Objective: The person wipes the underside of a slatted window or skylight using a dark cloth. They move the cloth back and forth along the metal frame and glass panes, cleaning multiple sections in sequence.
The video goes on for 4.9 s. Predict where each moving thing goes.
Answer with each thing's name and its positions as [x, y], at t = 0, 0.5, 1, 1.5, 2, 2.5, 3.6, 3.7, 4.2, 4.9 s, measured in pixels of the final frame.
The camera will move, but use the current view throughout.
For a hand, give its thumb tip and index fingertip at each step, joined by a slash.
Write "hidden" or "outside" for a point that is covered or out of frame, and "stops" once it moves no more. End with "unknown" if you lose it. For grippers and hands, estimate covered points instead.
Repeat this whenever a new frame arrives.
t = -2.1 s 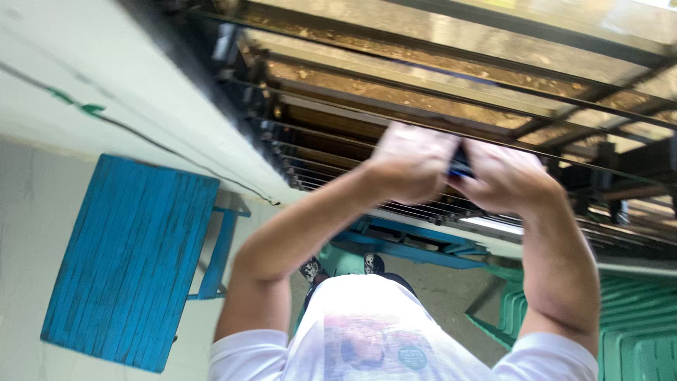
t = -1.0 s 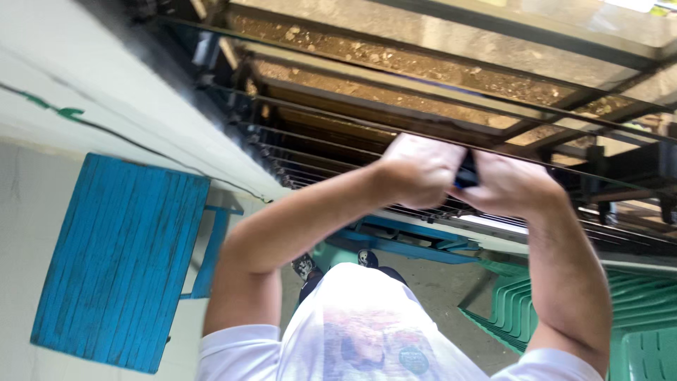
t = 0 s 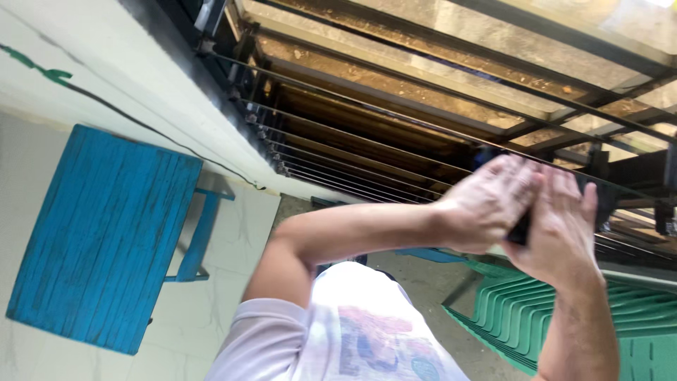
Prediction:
dark cloth with blue trim: [534, 196] [394, 124] [331, 101] [521, 194] [374, 131] [559, 207] [458, 156] [508, 164] [477, 147] [588, 169]
left hand: [507, 218]/[538, 170] [308, 166]/[313, 132] [261, 98]/[268, 98] [271, 104]/[273, 95] [263, 113]/[271, 117] [265, 115]/[276, 126] [258, 97]/[253, 80] [262, 88]/[255, 71] [260, 93]/[248, 70] [233, 81]/[239, 79]
right hand: [498, 235]/[543, 166] [353, 158]/[350, 101] [262, 80]/[288, 86] [476, 151]/[484, 147] [304, 109]/[323, 139] [453, 150]/[461, 142] [397, 141]/[427, 108] [442, 141]/[467, 115] [424, 104]/[397, 96] [563, 136]/[545, 129]

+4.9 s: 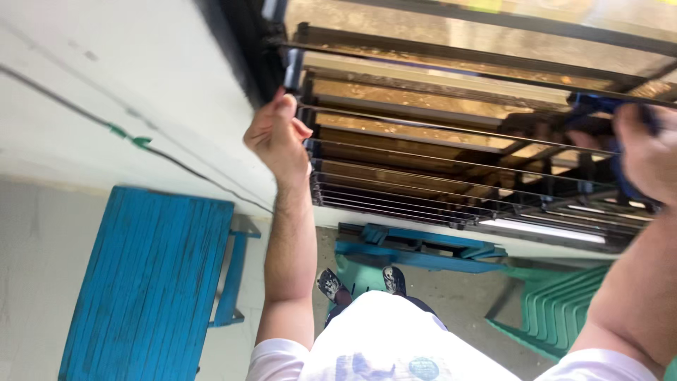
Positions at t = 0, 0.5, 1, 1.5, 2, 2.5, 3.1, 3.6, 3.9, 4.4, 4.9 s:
dark cloth with blue trim: [629, 138] [351, 88] [528, 111] [501, 101] [401, 90] [569, 143] [408, 118] [557, 153] [364, 122] [573, 156] outside
left hand: [283, 103]/[288, 101] [263, 115]/[234, 89] [483, 132]/[499, 93] [468, 126]/[475, 91] [387, 112]/[385, 69] [541, 160]/[542, 124] [385, 135]/[391, 102] [530, 164]/[531, 132] [362, 133]/[368, 82] [519, 168]/[516, 160] [616, 168]/[631, 156]
right hand: [600, 111]/[578, 109] [297, 142]/[290, 56] [510, 127]/[513, 96] [482, 143]/[490, 89] [407, 119]/[397, 81] [545, 157]/[562, 115] [413, 144]/[397, 86] [552, 184]/[554, 127] [390, 143]/[372, 102] [564, 188]/[560, 141] [563, 161]/[620, 120]

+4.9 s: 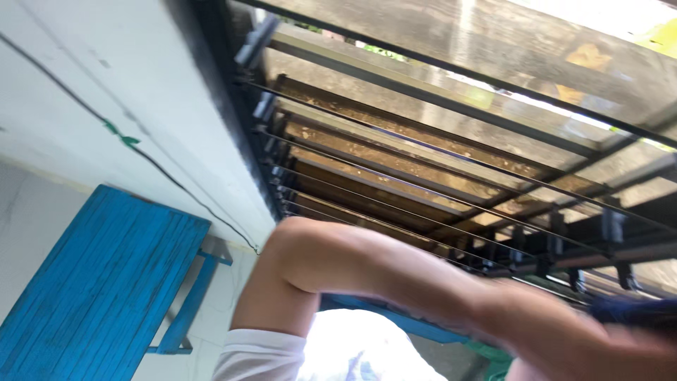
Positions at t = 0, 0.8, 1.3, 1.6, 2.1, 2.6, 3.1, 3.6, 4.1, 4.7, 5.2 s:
dark cloth with blue trim: [637, 314] [415, 186] [420, 176] [313, 149] [577, 254] [438, 209] outside [340, 85] [400, 106] [485, 137] [615, 270]
left hand: [552, 267]/[568, 258] [332, 193]/[336, 152] [251, 132]/[246, 123] [246, 130]/[245, 122] [242, 135]/[243, 125] [238, 134]/[241, 125] [234, 124]/[235, 114] [222, 74]/[237, 86] [226, 73]/[247, 95] [212, 68]/[234, 97] [235, 128]/[241, 119]
right hand: [508, 249]/[559, 222] [457, 224]/[445, 159] [404, 207]/[404, 145] [279, 151]/[288, 116] [535, 239]/[536, 223] [391, 215]/[398, 176] [513, 248]/[553, 221] [274, 127]/[276, 53] unknown

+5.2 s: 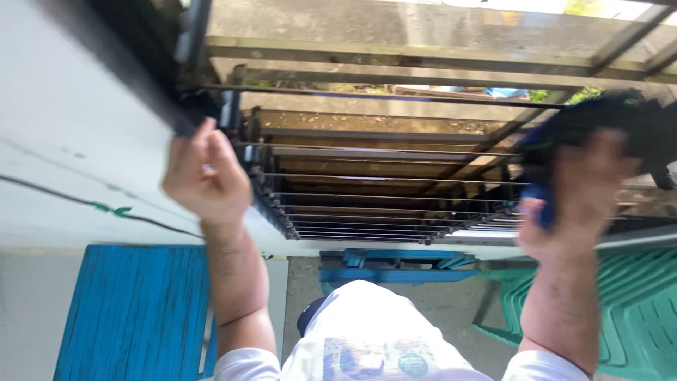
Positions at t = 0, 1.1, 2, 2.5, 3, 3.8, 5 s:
dark cloth with blue trim: [592, 148] [460, 132] [511, 163] [380, 145] [374, 146] [299, 150] [512, 163]
left hand: [210, 132]/[213, 122] [223, 139]/[233, 145] [243, 147]/[245, 144] [245, 147]/[244, 146] [245, 152]/[245, 152] [242, 158]/[245, 161] [226, 162]/[236, 167]
right hand: [514, 182]/[544, 129] [395, 141]/[393, 117] [450, 167]/[461, 134] [314, 147]/[322, 125] [313, 141]/[322, 141] [234, 156]/[256, 147] [422, 167]/[418, 127]

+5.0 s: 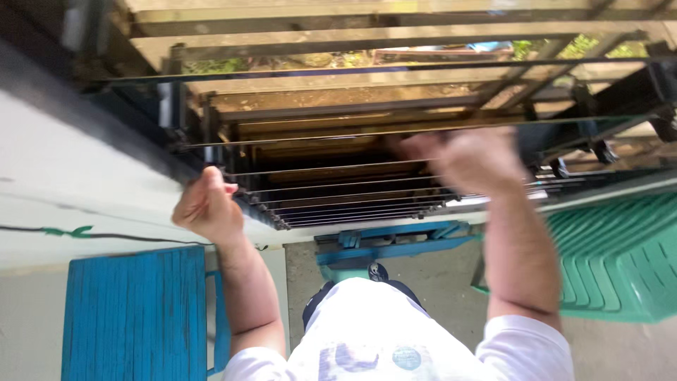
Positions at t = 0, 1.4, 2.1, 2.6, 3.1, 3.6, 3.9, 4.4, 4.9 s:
dark cloth with blue trim: [508, 146] [569, 150] [428, 145] [506, 132] [298, 143] [445, 124] [514, 136] [315, 147] [473, 143]
left hand: [209, 173]/[221, 177] [222, 170]/[223, 161] [206, 160]/[228, 181] [220, 152]/[241, 173] [242, 149]/[243, 147] [237, 150]/[248, 151] [240, 152]/[249, 153] [236, 156]/[248, 158] [229, 161]/[251, 178]
right hand: [414, 157]/[408, 115] [485, 137]/[502, 143] [376, 148]/[388, 149] [451, 138]/[457, 120] [230, 162]/[229, 115] [383, 131]/[400, 129] [474, 134]/[477, 113] [265, 186]/[239, 146] [426, 153]/[428, 148]

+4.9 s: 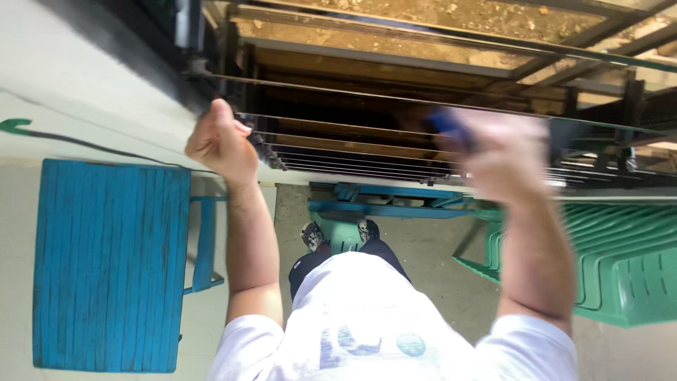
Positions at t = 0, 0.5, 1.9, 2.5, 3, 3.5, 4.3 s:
dark cloth with blue trim: [502, 135] [341, 113] [522, 150] [312, 115] [308, 106] [503, 133] [317, 130]
left hand: [216, 109]/[240, 133] [215, 108]/[238, 135] [239, 123]/[238, 114] [240, 117]/[246, 115] [240, 114]/[248, 113] [240, 114]/[250, 114] [244, 120]/[252, 118]
right hand: [445, 137]/[448, 131] [284, 121]/[292, 108] [450, 126]/[450, 125] [254, 112]/[264, 102] [250, 99]/[266, 90] [447, 127]/[453, 130] [263, 153]/[250, 105]

